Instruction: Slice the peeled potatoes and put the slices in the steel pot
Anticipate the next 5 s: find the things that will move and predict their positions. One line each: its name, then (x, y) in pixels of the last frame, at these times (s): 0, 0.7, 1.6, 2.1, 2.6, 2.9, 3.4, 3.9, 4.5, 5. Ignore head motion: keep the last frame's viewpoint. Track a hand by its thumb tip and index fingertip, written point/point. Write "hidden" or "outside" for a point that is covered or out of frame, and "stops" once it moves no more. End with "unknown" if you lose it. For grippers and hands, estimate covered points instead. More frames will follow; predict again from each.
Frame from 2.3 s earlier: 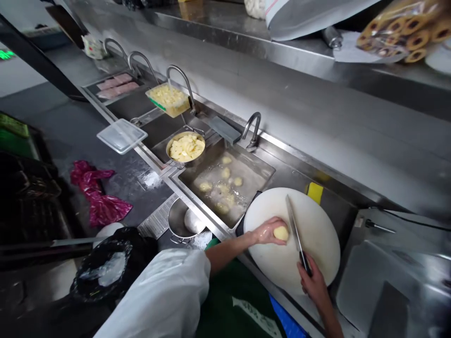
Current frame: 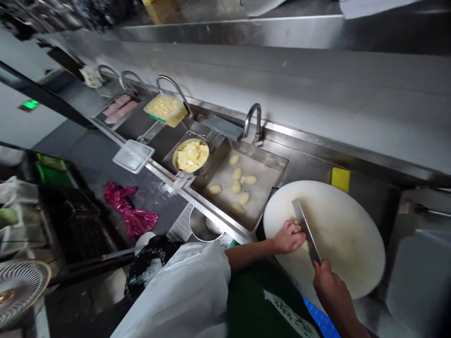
steel cleaver with black handle: (307, 233) (313, 236) (321, 239) (314, 240) (315, 223) (346, 231) (332, 238) (338, 238) (320, 241) (316, 254)
peeled potato: (301, 237) (305, 240) (304, 229) (305, 237) (313, 236) (316, 236) (328, 245) (318, 240) (304, 239) (301, 243)
left hand: (305, 242)/(305, 238) (346, 235)/(355, 228) (308, 229)/(311, 227) (306, 241)/(311, 233) (313, 245)/(323, 237) (319, 248)/(322, 242) (337, 254)/(335, 246) (340, 251)/(348, 248) (310, 244)/(310, 237) (309, 245)/(312, 243)
right hand: (316, 267)/(317, 275) (314, 260)/(313, 264) (333, 256)/(333, 255) (333, 263)/(323, 253) (331, 251)/(331, 249) (351, 269)/(346, 261) (333, 270)/(323, 259) (324, 268)/(321, 262) (339, 283)/(333, 265) (325, 298)/(321, 282)

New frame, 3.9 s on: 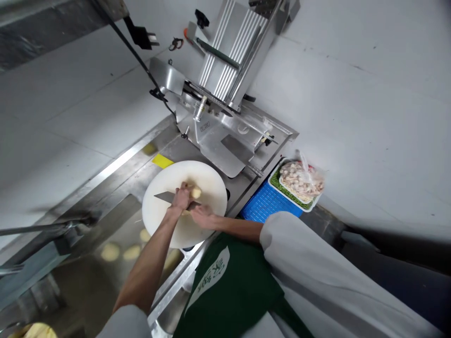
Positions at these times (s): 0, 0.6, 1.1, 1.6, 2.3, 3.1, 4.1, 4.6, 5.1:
steel cleaver with black handle: (178, 200) (185, 208) (195, 213) (195, 215) (189, 215) (187, 216) (178, 216) stops
peeled potato: (186, 207) (185, 217) (189, 220) (190, 220) (189, 220) (190, 220) (187, 221) stops
left hand: (195, 195)/(196, 188) (186, 216)/(183, 213) (187, 217)/(189, 212) (186, 218)/(188, 212) (186, 219)/(190, 218) (186, 221)/(190, 216) (184, 223)/(188, 217) stops
right hand: (195, 218)/(196, 215) (209, 208)/(204, 204) (217, 221)/(212, 216) (213, 228)/(211, 220) (208, 229)/(208, 222) (205, 231)/(205, 224) (197, 230)/(199, 222) stops

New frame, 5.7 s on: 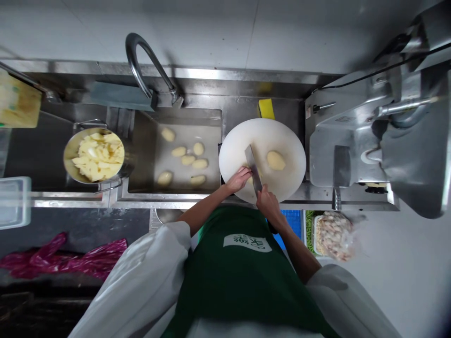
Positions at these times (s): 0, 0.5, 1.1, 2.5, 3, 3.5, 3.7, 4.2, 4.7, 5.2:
steel cleaver with black handle: (254, 168) (252, 171) (252, 169) (250, 167) (249, 168) (282, 184) (281, 188) (271, 184) (256, 184) (247, 192)
left hand: (249, 178)/(255, 177) (249, 178)/(254, 177) (248, 178)/(253, 176) (245, 178)/(251, 177) (245, 178)/(250, 178) (245, 173)/(252, 170) (247, 180)/(263, 177) (249, 179)/(247, 169) (249, 180)/(251, 179) (271, 147)/(271, 145)
right hand: (259, 193)/(261, 191) (259, 193)/(260, 192) (258, 192)/(260, 191) (256, 190)/(258, 187) (256, 189)/(257, 186) (291, 208)/(293, 209) (290, 211)/(292, 211) (282, 210)/(282, 208) (270, 206)/(270, 202) (266, 211)/(266, 208)

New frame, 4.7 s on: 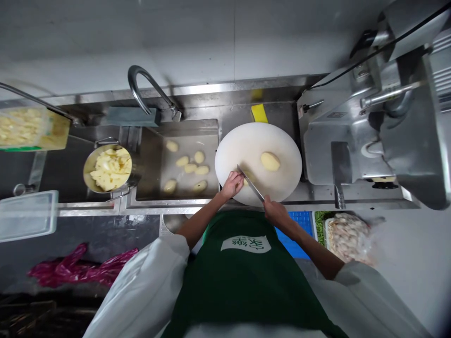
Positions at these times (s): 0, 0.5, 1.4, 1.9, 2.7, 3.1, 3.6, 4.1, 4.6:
steel cleaver with black handle: (252, 184) (242, 192) (256, 184) (256, 186) (251, 185) (249, 183) (249, 185) (243, 181) (245, 181)
peeled potato: (242, 178) (247, 177) (244, 183) (244, 184) (242, 185) (242, 185) (241, 186) stops
left hand: (244, 180)/(246, 179) (260, 146)/(261, 145) (241, 182)/(244, 177) (242, 181)/(247, 179) (242, 181)/(245, 180) (241, 182)/(244, 180) (240, 183)/(244, 182) stops
right hand: (265, 205)/(267, 201) (261, 210)/(262, 207) (272, 205)/(272, 203) (273, 211)/(272, 208) (264, 206)/(265, 205) (261, 205)/(263, 204) (259, 205)/(262, 205) (256, 202)/(258, 201) (254, 201)/(257, 201)

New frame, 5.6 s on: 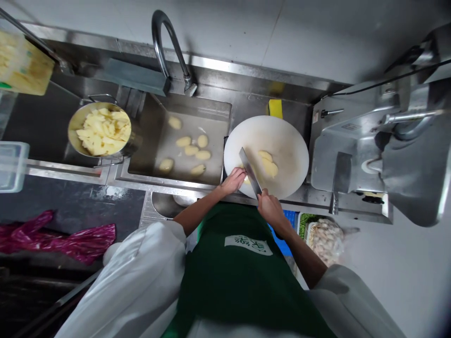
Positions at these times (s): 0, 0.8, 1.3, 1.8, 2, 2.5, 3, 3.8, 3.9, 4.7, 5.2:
steel cleaver with black handle: (251, 173) (247, 171) (247, 172) (248, 173) (247, 172) (246, 172) (246, 172) (246, 173) (244, 173) (263, 171) (283, 180)
left hand: (245, 177)/(249, 175) (244, 178)/(249, 175) (243, 178)/(248, 175) (243, 178)/(247, 176) (242, 179)/(246, 176) (241, 179)/(245, 177) (240, 181)/(245, 178) (240, 180)/(245, 178) (240, 180)/(244, 178) (240, 172)/(242, 169) (252, 181)/(252, 165)
right hand: (258, 194)/(260, 194) (257, 193)/(258, 194) (256, 194)/(258, 195) (256, 194)/(258, 195) (254, 193)/(256, 194) (255, 195)/(257, 196) (254, 194)/(257, 194) (254, 194)/(256, 196) (253, 194)/(255, 195) (270, 193)/(273, 195) (286, 202)/(288, 204)

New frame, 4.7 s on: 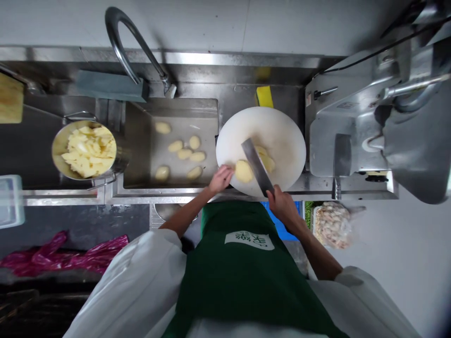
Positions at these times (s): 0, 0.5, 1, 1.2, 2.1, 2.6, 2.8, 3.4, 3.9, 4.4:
steel cleaver with black handle: (258, 168) (280, 174) (248, 176) (244, 172) (272, 170) (305, 172) (304, 168) (278, 156) (269, 161) hidden
peeled potato: (243, 171) (244, 169) (242, 169) (242, 169) (257, 166) (262, 170) (272, 156) (275, 152) (276, 152) (185, 145)
left hand: (234, 173)/(236, 169) (248, 180)/(246, 163) (237, 168)/(239, 167) (238, 169)/(239, 167) (297, 184)/(305, 167) (260, 175)/(255, 155) (262, 159)/(255, 145) (281, 158)/(272, 145) (277, 159)/(272, 146) (205, 151)/(193, 135)
right hand: (268, 191)/(271, 191) (286, 197)/(288, 198) (261, 197)/(262, 199) (256, 193)/(257, 194) (299, 190)/(299, 186) (326, 190)/(325, 186) (311, 184)/(313, 189) (283, 174)/(283, 176) (272, 178)/(270, 178) unknown

